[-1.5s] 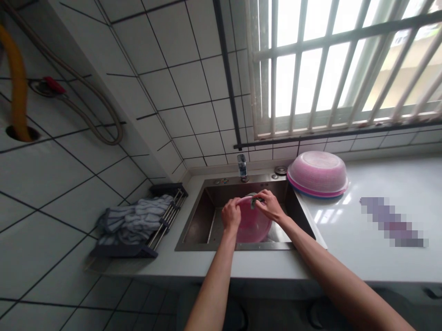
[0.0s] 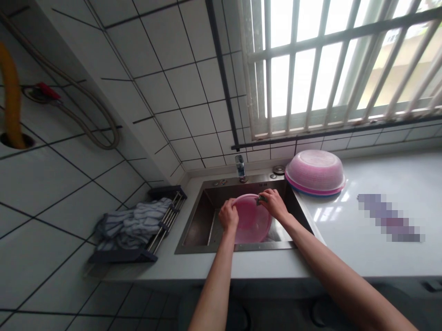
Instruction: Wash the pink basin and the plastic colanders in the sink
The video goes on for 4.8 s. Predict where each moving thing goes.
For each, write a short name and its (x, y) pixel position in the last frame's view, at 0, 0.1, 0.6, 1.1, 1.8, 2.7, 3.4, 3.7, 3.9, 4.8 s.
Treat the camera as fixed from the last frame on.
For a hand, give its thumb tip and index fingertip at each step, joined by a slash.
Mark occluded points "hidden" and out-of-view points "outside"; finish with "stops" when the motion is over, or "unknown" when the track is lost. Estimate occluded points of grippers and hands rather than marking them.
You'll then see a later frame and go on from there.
small green scouring sponge: (260, 200) (261, 201) (262, 199) (259, 200) (257, 196) (249, 203) (255, 201) (254, 199) (263, 196) (256, 199)
left hand: (233, 206)/(237, 201) (233, 206)/(237, 201) (233, 205)/(238, 199) (238, 204)/(243, 200) (235, 204)/(240, 200) (246, 203)/(250, 202) (241, 203)/(245, 199) (241, 202)/(244, 199) (232, 201)/(232, 198) (237, 201)/(241, 196)
right hand: (260, 201)/(258, 196) (261, 202)/(259, 196) (261, 200)/(258, 195) (258, 201)/(253, 195) (259, 199)/(255, 193) (256, 205)/(245, 198) (258, 201)/(251, 195) (258, 199)/(251, 193) (265, 195)/(262, 190) (257, 200)/(254, 196)

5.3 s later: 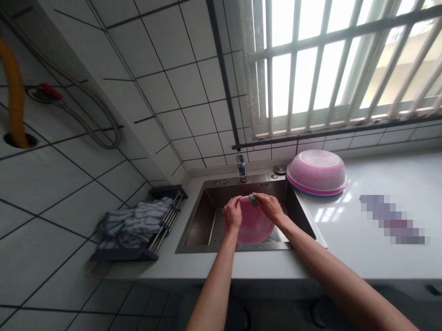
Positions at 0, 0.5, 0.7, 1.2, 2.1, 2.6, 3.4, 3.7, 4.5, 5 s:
small green scouring sponge: (253, 200) (258, 198) (257, 199) (261, 198) (258, 198) (258, 197) (262, 195) (258, 198) (256, 198) (251, 199)
left hand: (239, 201)/(243, 197) (239, 203)/(243, 194) (242, 203)/(247, 198) (234, 201)/(238, 196) (240, 203)/(243, 196) (235, 201)/(238, 196) (232, 201)/(234, 195) (242, 201)/(245, 194) (239, 200)/(241, 196) (243, 201)/(247, 199)
right hand: (257, 200)/(252, 195) (261, 199)/(256, 195) (259, 201)/(254, 198) (263, 198)/(259, 195) (262, 199)/(257, 195) (260, 199)/(256, 195) (264, 197)/(260, 192) (262, 199)/(257, 196) (258, 199)/(254, 194) (255, 201)/(251, 196)

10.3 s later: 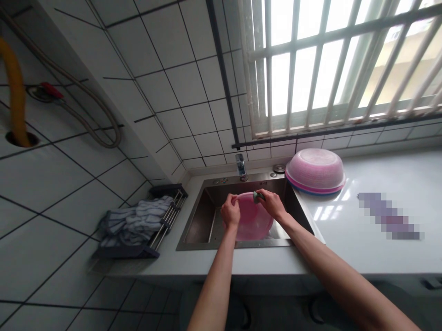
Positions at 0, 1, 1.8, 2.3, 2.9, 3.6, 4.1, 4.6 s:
left hand: (238, 200)/(239, 198) (242, 200)/(244, 198) (235, 200)/(236, 198) (247, 202)/(249, 202) (244, 202)/(247, 194) (235, 200)/(236, 197) (248, 202)/(250, 202) (233, 200)/(233, 198)

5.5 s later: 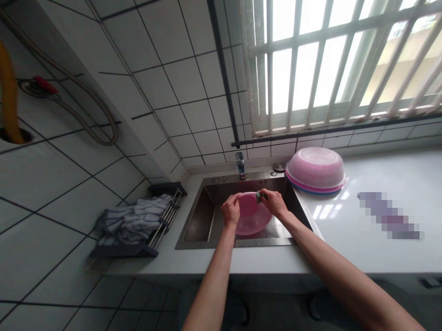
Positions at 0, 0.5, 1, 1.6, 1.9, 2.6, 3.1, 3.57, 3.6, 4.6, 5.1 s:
small green scouring sponge: (259, 197) (251, 199) (264, 191) (257, 195) (252, 196) (257, 196) (250, 198) (253, 197) stops
left hand: (238, 199)/(243, 194) (247, 201)/(252, 198) (233, 198)/(235, 194) (243, 199)/(244, 191) (243, 199)/(246, 194) (241, 199)/(244, 195) (245, 200)/(248, 197) (242, 200)/(244, 195) (241, 199)/(244, 195) (241, 199)/(244, 196) (244, 200)/(247, 195)
right hand: (262, 197)/(258, 195) (255, 201)/(251, 200) (265, 192)/(262, 189) (259, 196)/(254, 193) (255, 198)/(250, 195) (258, 197)/(255, 196) (253, 200)/(250, 197) (255, 199)/(251, 196) stops

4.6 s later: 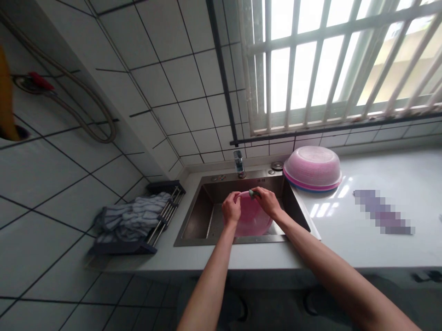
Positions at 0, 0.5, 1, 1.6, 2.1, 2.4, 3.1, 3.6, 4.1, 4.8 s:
small green scouring sponge: (252, 193) (251, 194) (262, 192) (251, 196) (257, 193) (251, 195) (254, 195) (258, 194) (251, 198) (258, 194)
right hand: (255, 195)/(251, 192) (255, 196)/(250, 193) (264, 193)/(261, 191) (254, 197)/(251, 194) (260, 196)/(255, 193) (256, 196)/(251, 193) (258, 197)/(253, 195) (260, 195)/(256, 193) (255, 199)/(250, 197) (261, 195)/(256, 191)

